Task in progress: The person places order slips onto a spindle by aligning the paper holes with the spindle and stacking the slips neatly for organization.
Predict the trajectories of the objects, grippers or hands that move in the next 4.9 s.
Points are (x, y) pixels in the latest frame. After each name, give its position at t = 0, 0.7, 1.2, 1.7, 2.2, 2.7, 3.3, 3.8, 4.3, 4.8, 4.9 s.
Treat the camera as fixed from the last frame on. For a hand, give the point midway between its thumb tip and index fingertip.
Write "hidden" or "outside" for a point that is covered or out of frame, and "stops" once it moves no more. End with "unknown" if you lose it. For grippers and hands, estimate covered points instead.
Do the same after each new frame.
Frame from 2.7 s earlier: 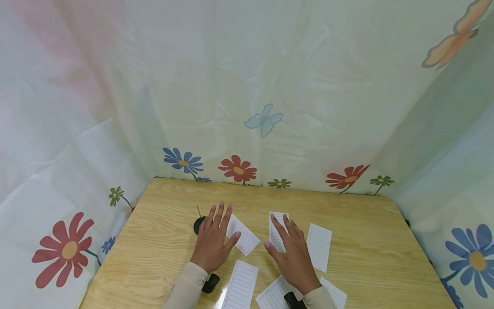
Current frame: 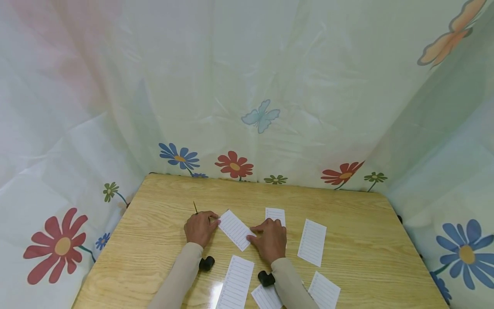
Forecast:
white lined order slip: (235, 230) (236, 229) (235, 229) (236, 230) (240, 227) (242, 221) (234, 217) (221, 209) (212, 206) (208, 207) (208, 207)
left hand: (230, 219) (229, 219) (229, 220) (229, 220) (232, 216) (231, 211) (220, 205) (209, 197) (201, 194) stops
right hand: (259, 233) (259, 233) (261, 236) (262, 237) (267, 235) (268, 230) (259, 225) (247, 218) (238, 214) stops

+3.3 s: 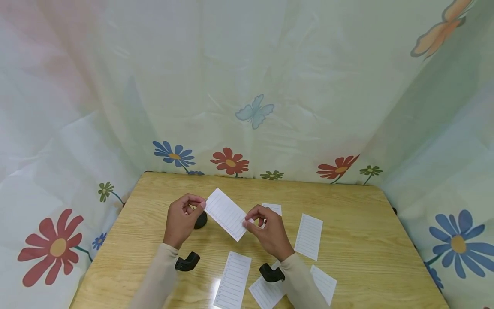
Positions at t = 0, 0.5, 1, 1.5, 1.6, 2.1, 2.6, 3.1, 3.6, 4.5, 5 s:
white lined order slip: (227, 215) (215, 207) (206, 204) (204, 205) (204, 205) (205, 205) (205, 205) (206, 211) (207, 214) (210, 221) (209, 222)
left hand: (216, 202) (204, 195) (196, 191) (194, 192) (194, 192) (196, 192) (197, 192) (198, 199) (199, 203) (202, 210) (204, 211)
right hand: (254, 221) (243, 215) (234, 211) (230, 210) (230, 210) (232, 210) (232, 211) (232, 216) (233, 219) (234, 225) (234, 226)

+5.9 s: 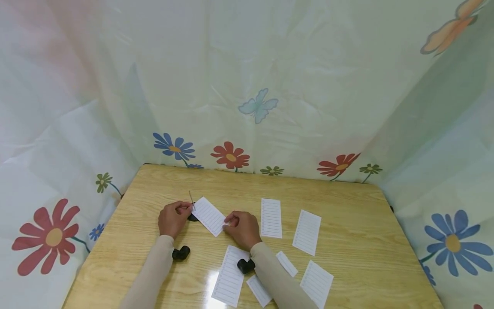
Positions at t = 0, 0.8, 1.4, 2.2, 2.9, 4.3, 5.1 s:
white lined order slip: (229, 277) (229, 277) (229, 277) (226, 274) (224, 267) (228, 241) (224, 237)
left hand: (202, 206) (206, 234) (226, 266) (224, 267) (223, 264) (217, 246) (210, 237)
right hand: (235, 224) (245, 237) (247, 246) (243, 249) (251, 250) (261, 238) (258, 236)

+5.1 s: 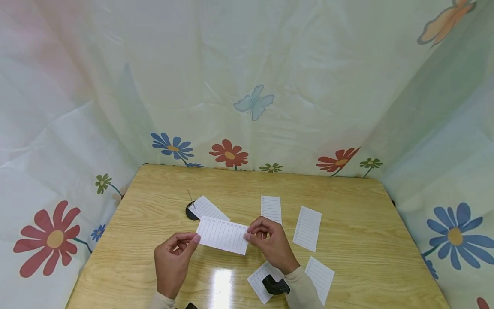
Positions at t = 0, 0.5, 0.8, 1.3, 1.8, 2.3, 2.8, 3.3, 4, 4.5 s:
white lined order slip: (222, 235) (221, 230) (218, 227) (214, 220) (210, 211) (209, 202) (207, 197) (205, 196) stops
left hand: (209, 235) (207, 227) (206, 222) (203, 212) (199, 198) (198, 189) (196, 184) stops
right hand: (257, 233) (255, 230) (253, 229) (246, 228) (241, 219) (237, 210) (235, 205) (233, 203) stops

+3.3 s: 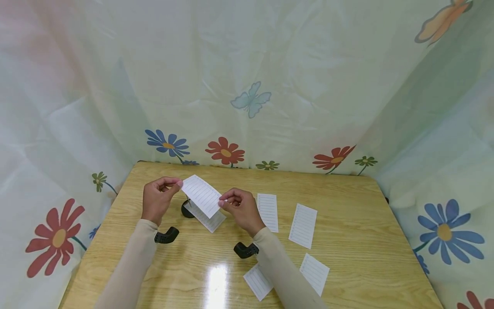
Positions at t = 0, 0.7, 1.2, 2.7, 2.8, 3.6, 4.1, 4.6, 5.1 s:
white lined order slip: (201, 195) (198, 195) (196, 194) (197, 202) (197, 202) (201, 210) stops
left hand: (192, 182) (191, 183) (189, 182) (193, 192) (194, 192) (197, 199) stops
right hand: (229, 201) (227, 203) (227, 202) (228, 208) (228, 209) (230, 214) stops

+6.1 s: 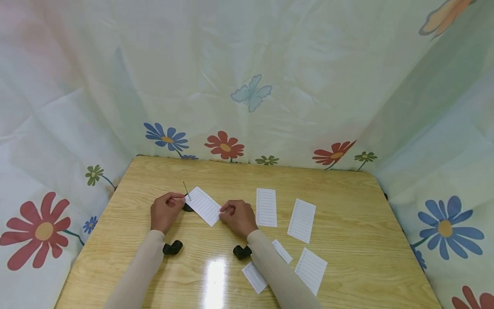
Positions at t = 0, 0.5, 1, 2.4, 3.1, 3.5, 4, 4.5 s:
left hand: (195, 198) (199, 198) (226, 190) (266, 185) (270, 189) (270, 190) (268, 191) (267, 186)
right hand: (231, 214) (238, 211) (257, 210) (281, 218) (284, 223) (284, 222) (285, 223) (287, 218)

